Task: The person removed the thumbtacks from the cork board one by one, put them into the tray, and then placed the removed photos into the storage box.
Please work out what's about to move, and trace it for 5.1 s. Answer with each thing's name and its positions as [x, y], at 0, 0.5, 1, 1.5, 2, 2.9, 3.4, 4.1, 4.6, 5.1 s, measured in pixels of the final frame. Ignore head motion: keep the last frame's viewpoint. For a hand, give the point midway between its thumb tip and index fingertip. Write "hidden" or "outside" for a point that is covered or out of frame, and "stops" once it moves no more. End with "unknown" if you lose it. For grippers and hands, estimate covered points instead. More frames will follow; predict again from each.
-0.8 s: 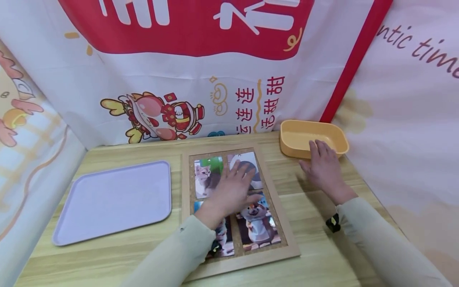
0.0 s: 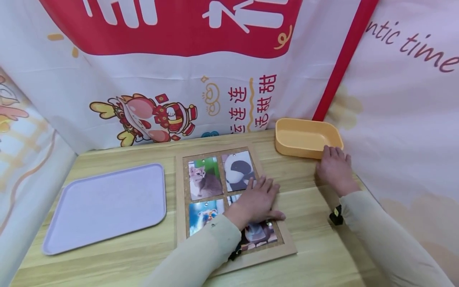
yellow plastic storage box: [308, 138] [310, 150] [305, 168] [307, 174] [313, 174] stops
left hand: [278, 198] [275, 196] [273, 184] [267, 185] [254, 186] [214, 187] [199, 187] [197, 166] [199, 161] [201, 159]
right hand: [318, 154] [312, 174] [284, 189] [277, 184] [284, 183] [284, 184] [253, 181] [218, 190] [218, 193] [219, 197]

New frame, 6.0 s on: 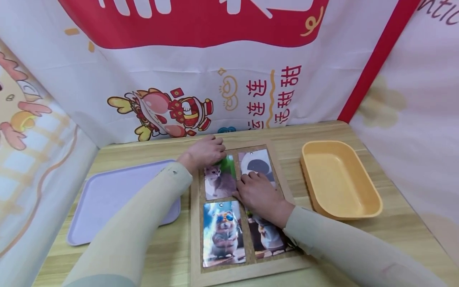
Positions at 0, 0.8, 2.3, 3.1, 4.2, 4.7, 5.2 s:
left hand: [216, 156] [216, 156] [217, 155] [213, 155] [180, 168] [158, 178] [149, 186]

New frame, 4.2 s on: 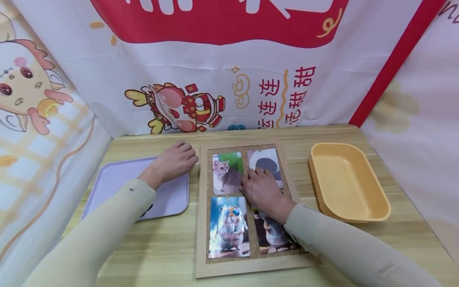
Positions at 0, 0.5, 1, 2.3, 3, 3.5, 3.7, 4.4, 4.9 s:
left hand: [190, 162] [169, 170] [160, 177] [194, 174] [216, 174] [216, 178] unknown
right hand: [239, 184] [239, 184] [239, 185] [240, 182] [240, 152] [238, 150] [237, 153] stops

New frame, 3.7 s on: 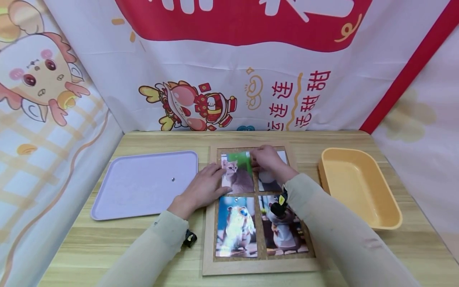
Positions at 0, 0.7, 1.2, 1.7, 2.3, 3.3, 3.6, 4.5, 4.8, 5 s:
cat photo with green background: [237, 173] [237, 172] [239, 170] [248, 168] [272, 167] [356, 174] [353, 181] [349, 185] [347, 190] [347, 190]
right hand: [247, 154] [242, 157] [245, 157] [254, 154] [279, 151] [357, 158] [355, 163] [350, 168] [354, 167] [351, 159]

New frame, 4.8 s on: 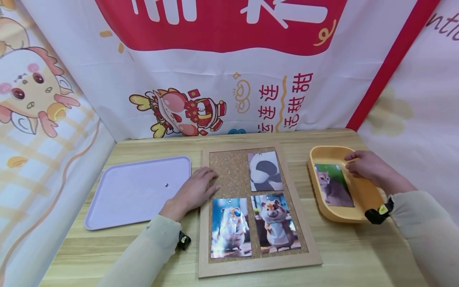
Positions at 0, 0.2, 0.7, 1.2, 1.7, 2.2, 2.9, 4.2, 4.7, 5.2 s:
left hand: [215, 180] [215, 180] [215, 181] [213, 176] [232, 164] [246, 156] [256, 150] stops
right hand: [341, 163] [337, 155] [306, 152] [278, 164] [267, 179] [265, 180] stops

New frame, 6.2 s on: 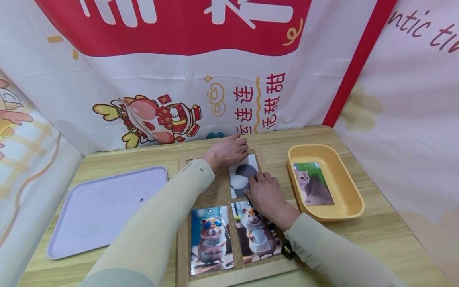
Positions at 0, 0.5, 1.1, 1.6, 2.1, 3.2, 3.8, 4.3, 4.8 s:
silver thumbtack: [242, 156] [239, 155] hidden hidden hidden hidden [123, 193] stops
left hand: [237, 153] [234, 151] [222, 153] [199, 156] [165, 167] [132, 186] [182, 179] [224, 181] [232, 188]
right hand: [245, 187] [244, 187] [244, 188] [244, 188] [244, 188] [243, 187] [248, 177] [254, 152] [253, 143]

